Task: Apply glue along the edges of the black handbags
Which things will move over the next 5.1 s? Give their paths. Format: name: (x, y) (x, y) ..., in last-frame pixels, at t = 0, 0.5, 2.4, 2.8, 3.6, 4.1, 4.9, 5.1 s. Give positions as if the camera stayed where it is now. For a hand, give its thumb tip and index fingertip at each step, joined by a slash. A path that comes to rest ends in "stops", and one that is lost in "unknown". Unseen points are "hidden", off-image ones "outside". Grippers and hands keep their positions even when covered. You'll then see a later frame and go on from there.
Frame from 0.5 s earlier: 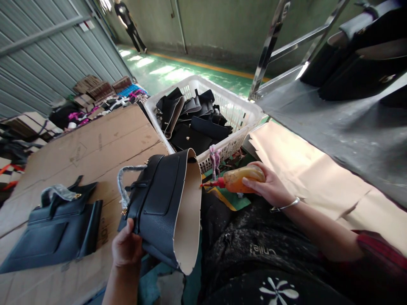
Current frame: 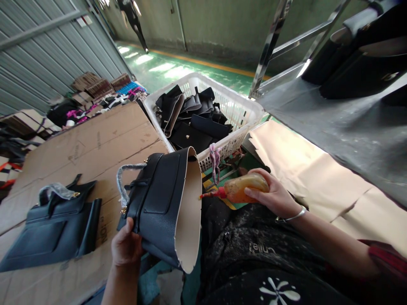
glue squeeze bottle with red nozzle: (243, 188) (244, 178) (244, 192) (246, 211) (247, 199) (248, 230) (252, 220) (248, 220)
black handbag with beige lining: (162, 206) (163, 206) (164, 205) (165, 204) (167, 205) (167, 202) (168, 203) (170, 202)
right hand: (242, 189)/(247, 177) (245, 182)/(251, 170) (244, 195)/(248, 182) (247, 216)/(248, 200) (247, 203)/(252, 188) (251, 233)/(249, 215) (253, 224)/(253, 206) (249, 223)/(250, 206)

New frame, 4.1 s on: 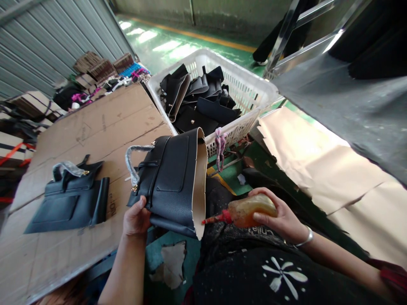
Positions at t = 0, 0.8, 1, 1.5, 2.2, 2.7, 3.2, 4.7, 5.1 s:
glue squeeze bottle with red nozzle: (249, 211) (253, 202) (250, 202) (253, 189) (236, 168) (240, 179) (237, 174) (223, 192) (222, 189)
black handbag with beige lining: (170, 182) (171, 183) (173, 182) (161, 159) (161, 169) (166, 169) (168, 169) (169, 178) (169, 172)
left hand: (146, 196)/(148, 191) (150, 195)/(154, 185) (152, 194)/(153, 188) (151, 186)/(143, 176) (158, 205)/(146, 187) (159, 204)/(149, 188) (159, 203)/(150, 186) (152, 213)/(155, 217) (133, 166)/(133, 166)
right hand: (251, 214)/(251, 197) (254, 205)/(256, 189) (250, 205)/(253, 189) (258, 189)/(256, 177) (237, 164)/(238, 160) (243, 176)/(242, 170) (240, 171)/(238, 168) (232, 185)/(217, 185) (231, 182)/(219, 180)

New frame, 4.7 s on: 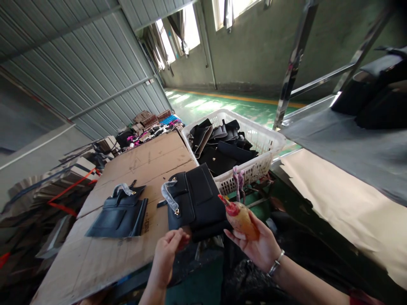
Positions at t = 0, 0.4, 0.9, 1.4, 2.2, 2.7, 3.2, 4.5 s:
glue squeeze bottle with red nozzle: (240, 219) (240, 216) (284, 205) (266, 203) (253, 197) (255, 199) (256, 208) (251, 203)
black handbag with beige lining: (196, 202) (196, 197) (183, 183) (187, 199) (184, 197) stops
left hand: (182, 228)/(183, 235) (171, 189)/(171, 188) (164, 201)/(159, 192) (168, 216)/(156, 210) (169, 216)/(155, 208) (174, 216)/(155, 205) (173, 219)/(153, 209) (174, 219)/(159, 212)
right hand: (247, 212)/(236, 212) (247, 209)/(237, 208) (290, 200)/(280, 197) (269, 199)/(270, 195) (253, 192)/(254, 191) (255, 194)/(255, 193) (258, 202)/(256, 202) (253, 198)/(252, 198)

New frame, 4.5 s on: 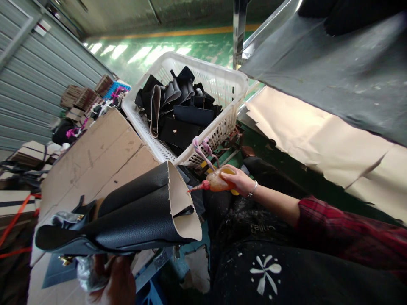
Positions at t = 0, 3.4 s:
glue squeeze bottle with red nozzle: (219, 180) (229, 188)
right hand: (220, 176)/(220, 172) (230, 184)/(228, 178)

